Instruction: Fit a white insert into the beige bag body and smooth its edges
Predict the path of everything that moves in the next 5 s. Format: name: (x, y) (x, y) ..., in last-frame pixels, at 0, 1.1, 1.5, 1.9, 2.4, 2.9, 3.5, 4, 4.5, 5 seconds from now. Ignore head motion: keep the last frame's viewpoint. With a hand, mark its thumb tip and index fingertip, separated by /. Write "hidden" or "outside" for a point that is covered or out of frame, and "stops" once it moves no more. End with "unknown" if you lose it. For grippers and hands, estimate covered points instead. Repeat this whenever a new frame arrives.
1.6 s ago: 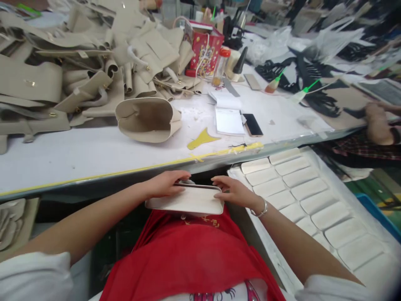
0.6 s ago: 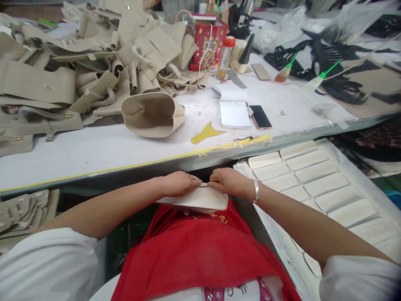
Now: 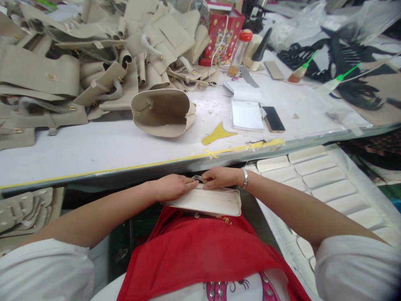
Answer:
left hand: (188, 189)/(198, 185) (200, 212)/(202, 197) (202, 215)/(202, 214) (205, 215)/(204, 215) (207, 213)/(207, 212) (207, 207)/(204, 207) (201, 216)/(201, 217) (204, 212)/(204, 213) (204, 210)/(205, 210) (204, 211)/(205, 208)
right hand: (205, 190)/(212, 186) (225, 206)/(225, 201) (230, 222)/(227, 220) (229, 220)/(225, 219) (228, 216)/(226, 218) (229, 212)/(241, 204) (225, 222)/(226, 223) (226, 220)/(226, 223) (225, 212)/(228, 218) (224, 213)/(230, 222)

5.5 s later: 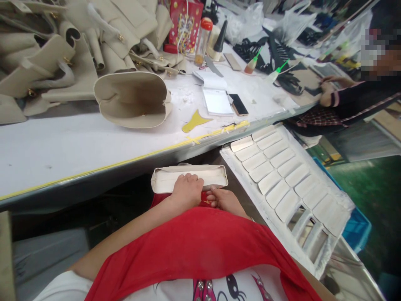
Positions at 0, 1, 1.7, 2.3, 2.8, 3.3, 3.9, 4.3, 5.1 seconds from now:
yellow forked plastic tool: (195, 120) (195, 120) (195, 120) (195, 120) (195, 120) (197, 120) (196, 124) (207, 141) (233, 183)
left hand: (199, 188)/(198, 186) (190, 184)/(190, 181) (179, 183)/(177, 185) (159, 185)/(160, 188) (174, 190)/(177, 167) (198, 200)/(199, 171) (210, 189)/(204, 164) (221, 195)/(213, 164) (222, 190)/(226, 173)
right hand: (211, 186)/(207, 194) (200, 182)/(193, 192) (184, 183)/(177, 193) unknown

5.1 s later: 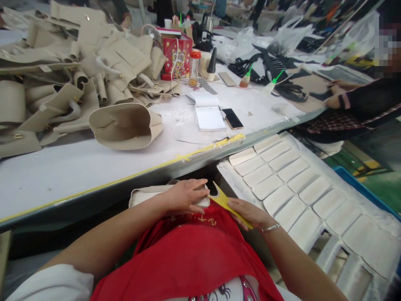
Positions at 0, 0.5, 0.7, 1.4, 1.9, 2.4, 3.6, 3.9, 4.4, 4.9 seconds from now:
beige bag body with white insert: (169, 197) (168, 198) (168, 198) (174, 201) (176, 203) (175, 205) (172, 201) (172, 200) (171, 199) (169, 199)
yellow forked plastic tool: (226, 202) (216, 197) (211, 191) (213, 191) (213, 192) (213, 192) (227, 186) (227, 212) (221, 212) (214, 212)
left hand: (203, 213)/(209, 193) (203, 213)/(208, 192) (202, 213)/(206, 193) (197, 174)/(196, 173) (201, 170)/(200, 186) (198, 185)/(196, 190) (210, 217)/(208, 183) (208, 210)/(208, 182) (204, 204)/(211, 184) (195, 213)/(205, 187)
right hand: (228, 201)/(222, 207) (213, 193)/(214, 196) (207, 180)/(210, 185) (202, 180)/(208, 182) (202, 179)/(208, 183) (199, 182)/(205, 184) (219, 181)/(228, 187) (223, 211)/(223, 210) (214, 206)/(213, 205) (206, 204)/(207, 204)

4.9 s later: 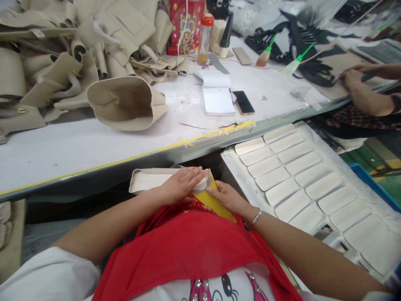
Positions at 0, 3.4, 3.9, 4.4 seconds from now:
beige bag body with white insert: (169, 181) (169, 186) (170, 184) (167, 190)
yellow forked plastic tool: (214, 198) (229, 174) (234, 158) hidden
left hand: (194, 197)/(206, 173) (204, 199)/(203, 172) (205, 200)/(203, 175) (178, 198)/(174, 177)
right hand: (206, 189)/(208, 190) (219, 174)/(222, 167) (220, 158)/(220, 153) unknown

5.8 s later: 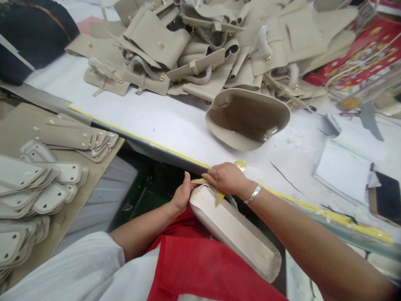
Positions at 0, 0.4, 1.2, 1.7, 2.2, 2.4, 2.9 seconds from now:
yellow forked plastic tool: (218, 186) (226, 188) (220, 189) (220, 194) (221, 196) (224, 198) (221, 200)
left hand: (189, 174)/(207, 185) (206, 186)/(204, 188) (191, 171)/(203, 173) (200, 181)/(206, 191) (204, 186)/(206, 193) (205, 183)/(210, 188) (198, 176)/(212, 188)
right hand: (204, 176)/(213, 179) (215, 172)/(220, 180) (208, 177)/(214, 180) (206, 182)/(213, 185) (207, 184)/(215, 188) (210, 183)/(216, 188) (213, 184)/(219, 191)

